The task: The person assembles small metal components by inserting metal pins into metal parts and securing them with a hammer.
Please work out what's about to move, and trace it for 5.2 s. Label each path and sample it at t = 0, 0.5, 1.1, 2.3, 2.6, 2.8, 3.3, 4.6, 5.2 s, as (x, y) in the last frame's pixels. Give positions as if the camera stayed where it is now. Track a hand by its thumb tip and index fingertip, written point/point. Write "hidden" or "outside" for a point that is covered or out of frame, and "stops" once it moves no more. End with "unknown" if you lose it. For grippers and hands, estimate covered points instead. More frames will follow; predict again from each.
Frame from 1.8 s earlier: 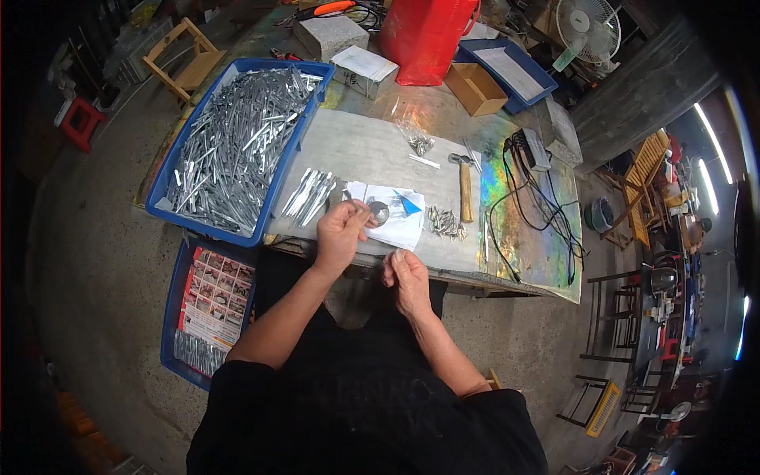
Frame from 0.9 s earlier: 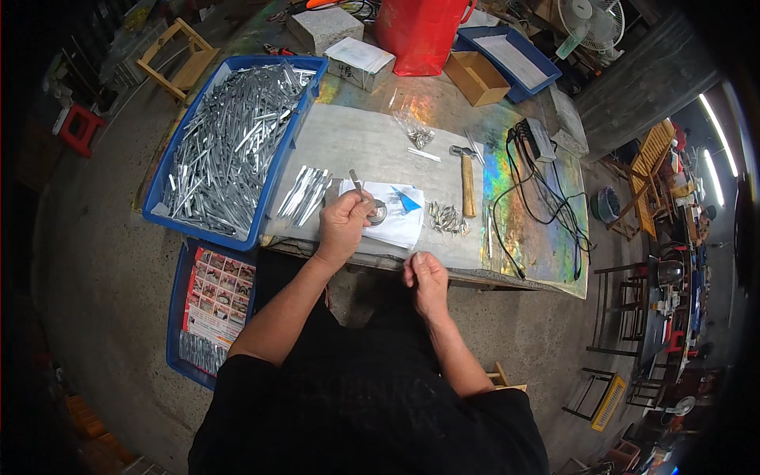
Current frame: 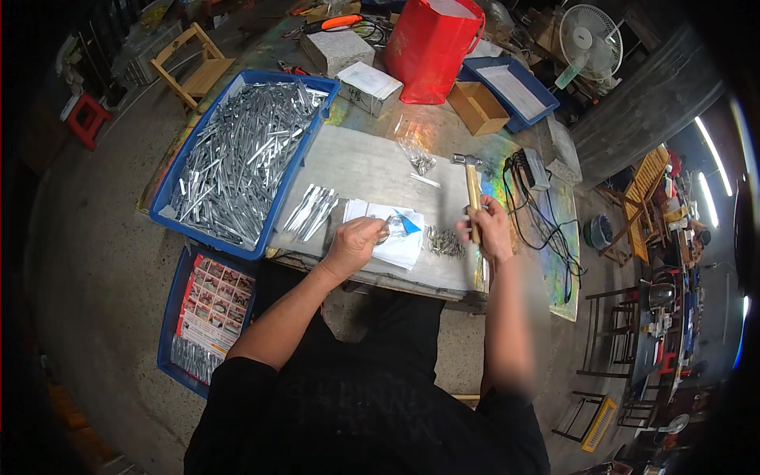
ball-peen hammer with wooden handle: (473, 194) (435, 223) (487, 195) (474, 212) (467, 223) (469, 229) (466, 207) (457, 200) (458, 203)
flat metal tweezer strip: (384, 226) (390, 226) (389, 226) (390, 225) (390, 223) (388, 219) (351, 196) (364, 210) (359, 213)
left hand: (382, 230)/(382, 227) (387, 231)/(385, 226) (385, 231)/(384, 229) (384, 230)/(385, 229) (383, 231)/(385, 227) (386, 230)/(386, 224) (367, 210)/(371, 211) (381, 224)/(384, 225) (375, 226)/(379, 228)
right hand: (473, 209)/(475, 206) (462, 269)/(461, 225) (507, 260)/(515, 209) (483, 268)/(486, 223) (481, 269)/(489, 227) (477, 268)/(485, 232) (468, 225)/(472, 207) (466, 215)/(470, 212) (471, 276)/(472, 271)

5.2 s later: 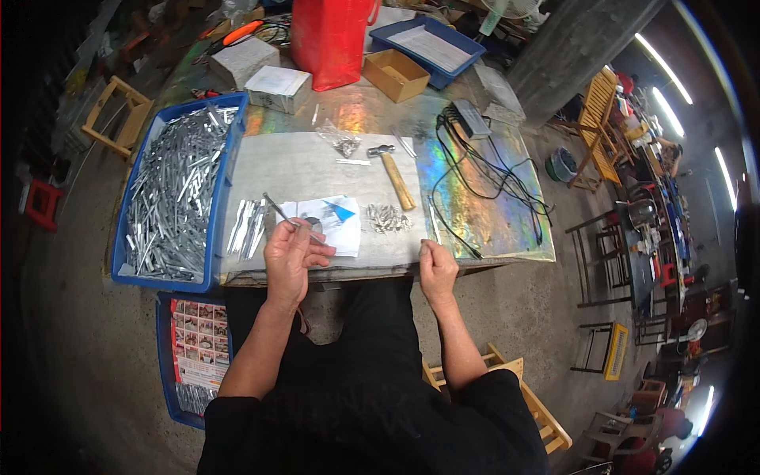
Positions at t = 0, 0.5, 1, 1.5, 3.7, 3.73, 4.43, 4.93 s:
flat metal tweezer strip: (286, 217) (293, 224) (318, 229) (337, 242) (347, 271) (347, 272) (343, 264) (338, 238)
flat metal tweezer strip: (433, 221) (432, 220) (433, 214) (403, 235) (351, 267) (351, 268) (348, 262) (346, 230)
left hand: (305, 226)/(310, 226) (310, 233)/(315, 234) (333, 246)/(338, 248) (348, 264)/(354, 263) (353, 288)/(358, 272) (353, 289)/(358, 272) (351, 275)/(356, 262) (348, 252)/(355, 242)
right hand: (427, 247)/(427, 241) (436, 228)/(445, 231) (432, 221)/(444, 225) (404, 248)/(402, 251) (355, 281)/(354, 282) (355, 281)/(354, 282) (352, 266)/(350, 270) (350, 241)/(345, 246)

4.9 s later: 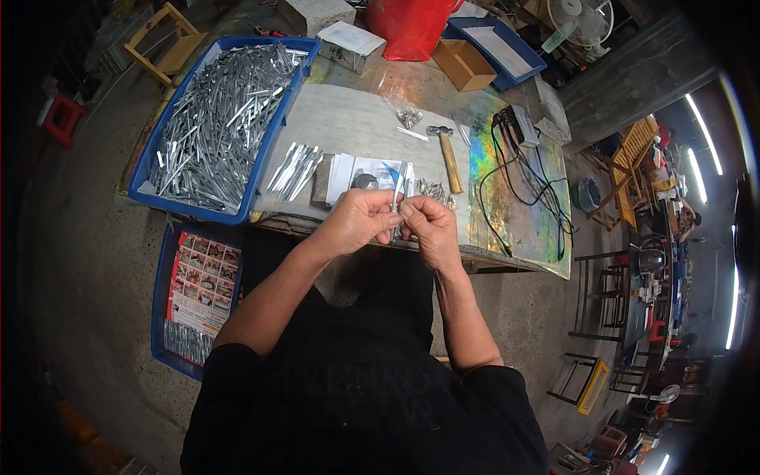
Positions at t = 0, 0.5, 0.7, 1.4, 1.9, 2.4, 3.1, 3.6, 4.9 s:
ball-peen hammer with wooden handle: (449, 158) (449, 158) (449, 158) (449, 158) (449, 158) (448, 154) (446, 140) (398, 136) (402, 115)
flat metal tweezer strip: (395, 199) (402, 194) (405, 194) (416, 202) (396, 183) (381, 134) (364, 135) stops
flat metal tweezer strip: (406, 194) (411, 191) (413, 192) (424, 201) (476, 206) hidden hidden hidden hidden
left hand: (403, 215)/(410, 207) (408, 213)/(414, 199) (414, 213)/(419, 207) (419, 222)/(425, 207) (397, 202)/(403, 194) (370, 150)/(372, 141) (350, 138)/(349, 138) stops
right hand: (406, 205)/(398, 209) (411, 203)/(407, 205) (414, 205)/(410, 206) (425, 212)/(421, 213) (474, 215)/(477, 219) (460, 167)/(464, 168) (444, 159)/(449, 155) (410, 156)/(406, 132) (411, 140)/(410, 114)

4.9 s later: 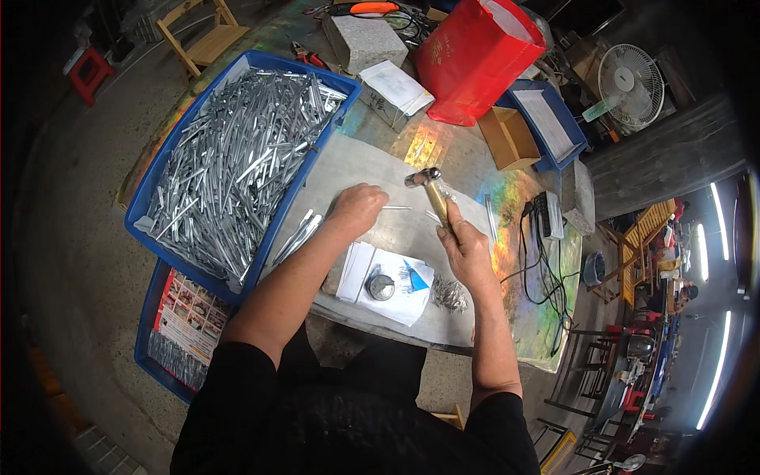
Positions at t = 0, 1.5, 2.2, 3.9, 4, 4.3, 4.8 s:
ball-peen hammer with wooden handle: (438, 204) (420, 206) (411, 215) (423, 223) (423, 223) (437, 202) (438, 199)
right hand: (441, 234)/(447, 203) (432, 236)/(430, 207) (428, 231)/(425, 206) (428, 244)/(432, 217) (428, 245)/(432, 218) (438, 229)/(446, 200) (438, 226)/(445, 199)

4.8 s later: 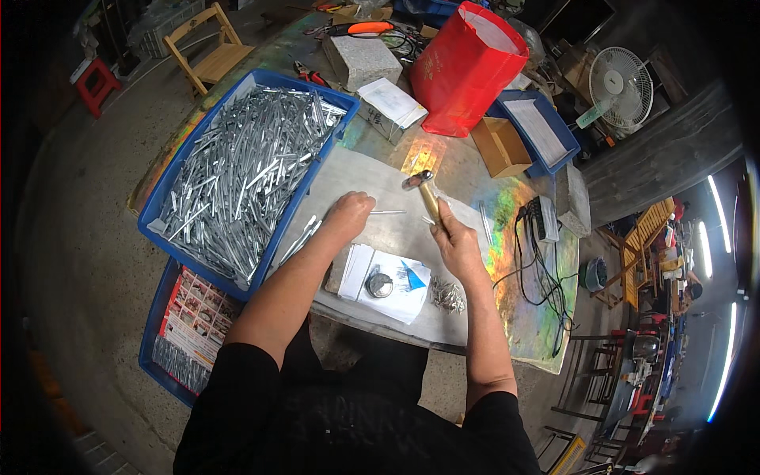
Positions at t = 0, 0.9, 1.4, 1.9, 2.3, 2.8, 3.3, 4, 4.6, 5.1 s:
ball-peen hammer with wooden handle: (431, 204) (474, 239) (471, 241) (471, 251) stops
flat metal tweezer strip: (381, 213) (377, 207) (388, 204) (409, 273) (395, 300) (368, 325) (359, 327) (348, 314) hidden hidden
left hand: (362, 210)/(364, 212) (360, 207)/(360, 207) (370, 218)/(366, 214) (391, 288)/(392, 287) (384, 316)/(391, 313) (365, 327)/(378, 326) (355, 329)/(367, 329) (342, 322)/(353, 321) (310, 249)/(308, 249) (305, 249)/(307, 249)
right hand: (433, 230)/(438, 204) (470, 250)/(470, 238) (467, 247)/(472, 251) (439, 259)/(428, 246) (417, 278)/(411, 281) (387, 292)/(388, 304) (379, 293)/(380, 306) (374, 293)/(370, 303) (381, 311)/(376, 318) (381, 313)/(376, 319)

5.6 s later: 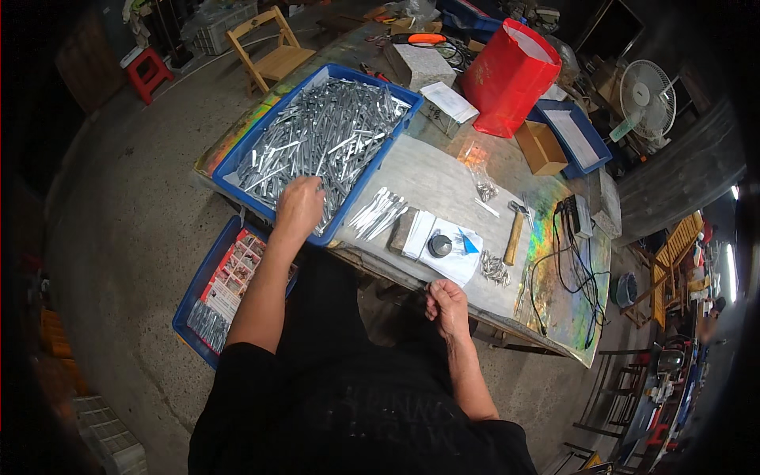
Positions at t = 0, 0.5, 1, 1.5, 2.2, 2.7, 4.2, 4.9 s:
thin shiny metal strip: hidden hidden hidden hidden (385, 198) (416, 249) (420, 264) (416, 274)
left hand: (324, 193)/(320, 186) (323, 199)/(321, 193) (374, 223)/(378, 220) (369, 214)/(370, 212) (370, 210)/(370, 207) (418, 262)/(422, 246) (425, 271)/(431, 270) (363, 230)/(365, 225)
right hand: (435, 282)/(431, 289) (434, 285)/(430, 291) (429, 284)/(427, 290) (431, 288)/(428, 294) (430, 292)/(428, 301) (429, 287)/(421, 293) (428, 289)/(420, 297) (423, 298)/(422, 308)

